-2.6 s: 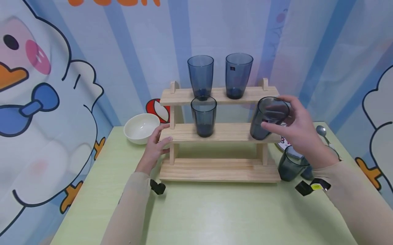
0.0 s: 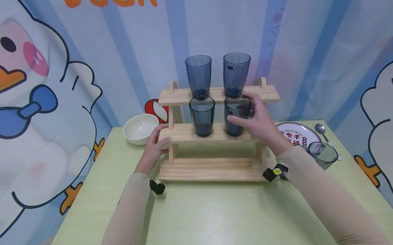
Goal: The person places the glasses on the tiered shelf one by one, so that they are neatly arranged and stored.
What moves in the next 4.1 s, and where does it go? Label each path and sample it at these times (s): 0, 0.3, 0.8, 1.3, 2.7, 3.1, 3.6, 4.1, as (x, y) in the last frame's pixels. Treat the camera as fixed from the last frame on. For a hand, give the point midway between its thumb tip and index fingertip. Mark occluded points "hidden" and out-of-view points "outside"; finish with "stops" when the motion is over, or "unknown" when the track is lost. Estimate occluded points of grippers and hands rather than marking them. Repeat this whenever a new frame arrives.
right hand: (233, 106) (233, 106) (243, 106) (264, 113) (312, 140) (310, 147) (307, 149) (306, 151)

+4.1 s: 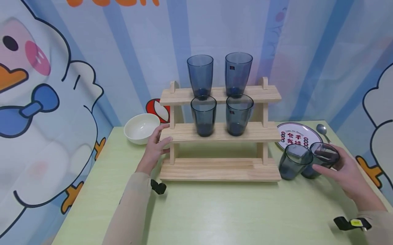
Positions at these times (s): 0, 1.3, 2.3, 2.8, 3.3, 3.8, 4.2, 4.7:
short smoky gray glass: (319, 161) (334, 168) (314, 163) (283, 163) (256, 158) (232, 156) (223, 154) (211, 154)
right hand: (308, 151) (324, 158) (304, 154) (275, 154) (250, 151) (228, 149) (218, 147) (207, 147)

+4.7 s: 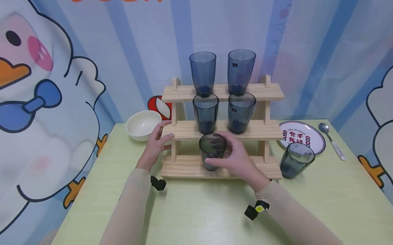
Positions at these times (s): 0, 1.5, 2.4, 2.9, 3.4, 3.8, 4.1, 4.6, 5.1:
right hand: (209, 145) (220, 146) (285, 140) (297, 142) (292, 150) (290, 150) (289, 150) (290, 150) (294, 151)

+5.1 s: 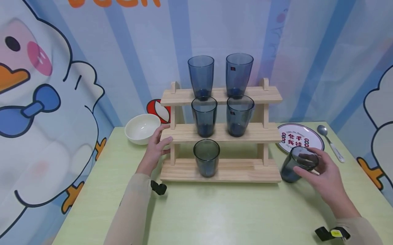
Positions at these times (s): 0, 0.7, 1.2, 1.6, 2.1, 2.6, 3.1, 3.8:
short smoky gray glass: (298, 165) (302, 161) (287, 158) (271, 157) (257, 157) (249, 158) (244, 157) (243, 157)
right hand: (293, 153) (298, 152) (283, 149) (267, 148) (252, 149) (245, 149) (240, 149) (238, 148)

